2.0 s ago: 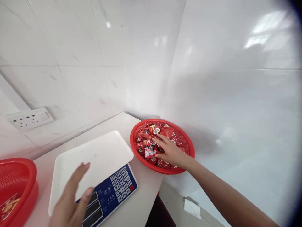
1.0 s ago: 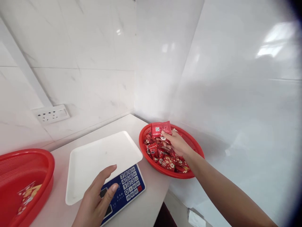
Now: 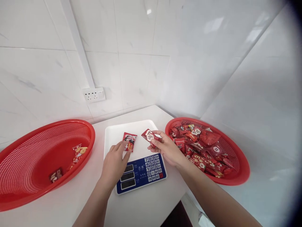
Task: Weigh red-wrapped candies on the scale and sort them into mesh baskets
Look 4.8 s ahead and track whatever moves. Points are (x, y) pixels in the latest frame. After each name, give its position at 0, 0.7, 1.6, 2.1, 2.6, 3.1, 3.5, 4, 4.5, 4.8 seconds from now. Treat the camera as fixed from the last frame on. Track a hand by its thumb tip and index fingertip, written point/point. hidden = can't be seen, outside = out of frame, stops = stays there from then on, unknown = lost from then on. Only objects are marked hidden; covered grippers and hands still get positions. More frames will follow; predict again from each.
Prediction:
red candy with white label: hidden hidden (145, 149) (129, 140) (118, 138) (115, 141) (119, 140) stops
red and black candy: hidden hidden (156, 158) (148, 144) (144, 144) stops
left hand: (129, 149)/(129, 142) (134, 149)/(131, 144) (138, 151)/(140, 146) (122, 141)/(122, 140) (116, 140)/(112, 142) (115, 146)/(115, 147) (120, 147)/(120, 146) (123, 146)/(122, 142) (127, 146)/(125, 142) (128, 146)/(127, 142)
right hand: (150, 139)/(151, 131) (196, 147)/(193, 137) (149, 148)/(145, 147) (148, 149)/(144, 139) (147, 146)/(142, 137) (146, 146)/(142, 140) (159, 147)/(154, 139) (197, 156)/(194, 146) (201, 148)/(197, 141) (194, 144)/(192, 142)

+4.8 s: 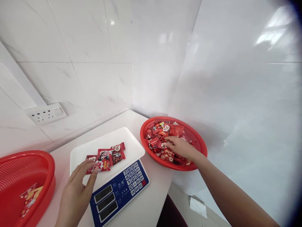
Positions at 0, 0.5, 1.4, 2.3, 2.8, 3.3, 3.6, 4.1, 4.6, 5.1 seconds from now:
large red cartoon candy packet: (104, 160) (104, 160) (104, 160) (101, 158) hidden hidden hidden (108, 165) hidden hidden
oblong red candy with white label: (118, 148) (118, 148) (118, 148) hidden hidden (120, 149) (124, 152) stops
red candy with white label: (91, 160) (91, 160) (91, 160) (91, 160) (87, 167) (88, 164) (87, 166) (93, 159) (98, 153) (101, 148)
red and black candy: (118, 157) (118, 157) (118, 157) (119, 157) (120, 157) (119, 157) (119, 160) (121, 161) (122, 162) (114, 167)
small bright red candy: hidden hidden (123, 144) (118, 148) (120, 148) (111, 144) (112, 145) (111, 146) (113, 143) (117, 142)
square dark red candy with white label: hidden hidden (126, 136) (156, 207) (159, 203) (159, 203) (158, 202) stops
left hand: (97, 169)/(96, 164) (98, 170)/(99, 165) (95, 172)/(98, 167) (128, 168)/(124, 155) (120, 150)/(116, 148) (120, 154)/(116, 144) (126, 167)/(122, 149) (113, 166)/(109, 150) (124, 156)/(119, 143) (122, 159)/(122, 149)
right hand: (165, 143)/(164, 141) (161, 148)/(160, 147) (126, 138)/(128, 134) (158, 204)/(153, 199) (161, 198)/(154, 195) (160, 198)/(154, 195) stops

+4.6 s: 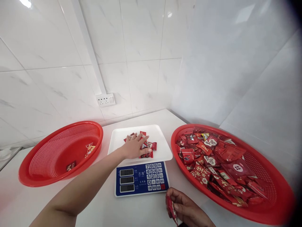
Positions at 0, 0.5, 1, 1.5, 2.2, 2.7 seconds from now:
red and black candy: (147, 154) (139, 155) hidden hidden (136, 152) (136, 152)
left hand: (150, 149)/(148, 136) (147, 152)/(150, 142) (154, 156)/(156, 144) (148, 152)/(148, 142) (115, 184)/(120, 174) outside/(129, 226)

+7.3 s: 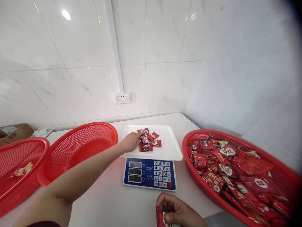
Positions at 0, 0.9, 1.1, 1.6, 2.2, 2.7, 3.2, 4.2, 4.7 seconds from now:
large red cartoon candy packet: (143, 139) (146, 160) (119, 149) hidden hidden hidden hidden hidden hidden
oblong red candy with white label: (156, 143) (156, 143) (156, 143) (156, 143) (156, 143) (156, 143) (156, 143) (159, 142) (135, 144)
red candy with white label: (143, 131) (143, 131) (143, 131) (143, 131) (143, 131) (145, 130) (149, 129) hidden hidden
red and black candy: (146, 148) (146, 148) (146, 148) (146, 148) (134, 139) (93, 149) stops
square dark red candy with white label: (162, 218) (164, 216) (163, 211) (162, 206) (162, 209) (163, 209) (164, 211) (166, 206) (165, 207)
left hand: (141, 140)/(144, 134) (143, 165)/(139, 148) (117, 152)/(116, 142) (111, 150)/(113, 143) (135, 142)/(139, 140) (147, 134)/(147, 130) (154, 131)/(153, 127) (159, 145)/(159, 136) (107, 140)/(100, 128)
right hand: (168, 221)/(160, 209) (167, 215)/(162, 207) (164, 209)/(160, 202) (163, 204)/(159, 195) (167, 209)/(161, 200) (169, 209)/(162, 200) (169, 210)/(163, 201) (170, 205)/(163, 197) (168, 204)/(162, 195)

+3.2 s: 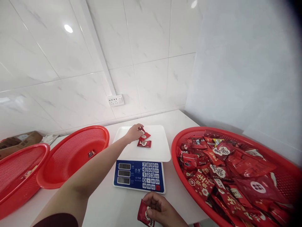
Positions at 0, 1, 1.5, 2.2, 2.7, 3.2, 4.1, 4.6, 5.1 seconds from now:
oblong red candy with white label: (144, 144) (146, 142) (122, 146) (91, 150) stops
square dark red candy with white label: (146, 214) (147, 207) (149, 207) (144, 178) (138, 145) stops
shiny red candy packet: hidden hidden hidden hidden hidden hidden (196, 175) (215, 152) (180, 150)
left hand: (144, 132)/(143, 128) (146, 146)/(147, 138) (95, 143)/(90, 132) (131, 171)/(136, 167) (110, 151)/(115, 145) (113, 153)/(118, 147) (117, 158)/(122, 153) (119, 162)/(125, 157) (119, 165)/(126, 158)
right hand: (147, 213)/(145, 203) (147, 208)/(145, 200) (147, 206)/(145, 197) (132, 177)/(135, 171) (168, 152)/(170, 138) (201, 162)/(198, 153) (197, 182)/(203, 179) (205, 154)/(214, 147) unknown

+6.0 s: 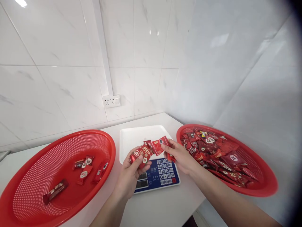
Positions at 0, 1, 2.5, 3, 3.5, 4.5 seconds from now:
red candy with gold lettering: (145, 152) (149, 157) (150, 135) stops
red candy with round emblem: (136, 155) (134, 158) (142, 149) stops
tiny red candy: hidden hidden hidden (153, 166) (164, 144) (173, 147)
left hand: (142, 154)/(140, 147) (143, 154)/(141, 153) (141, 155)/(140, 154) (154, 163)/(153, 164) (119, 146)/(121, 144) (87, 149)/(93, 142)
right hand: (160, 144)/(162, 146) (153, 150)/(153, 154) (156, 152)/(155, 142) (152, 169)/(148, 148) (162, 146)/(160, 136) (220, 164)/(218, 157)

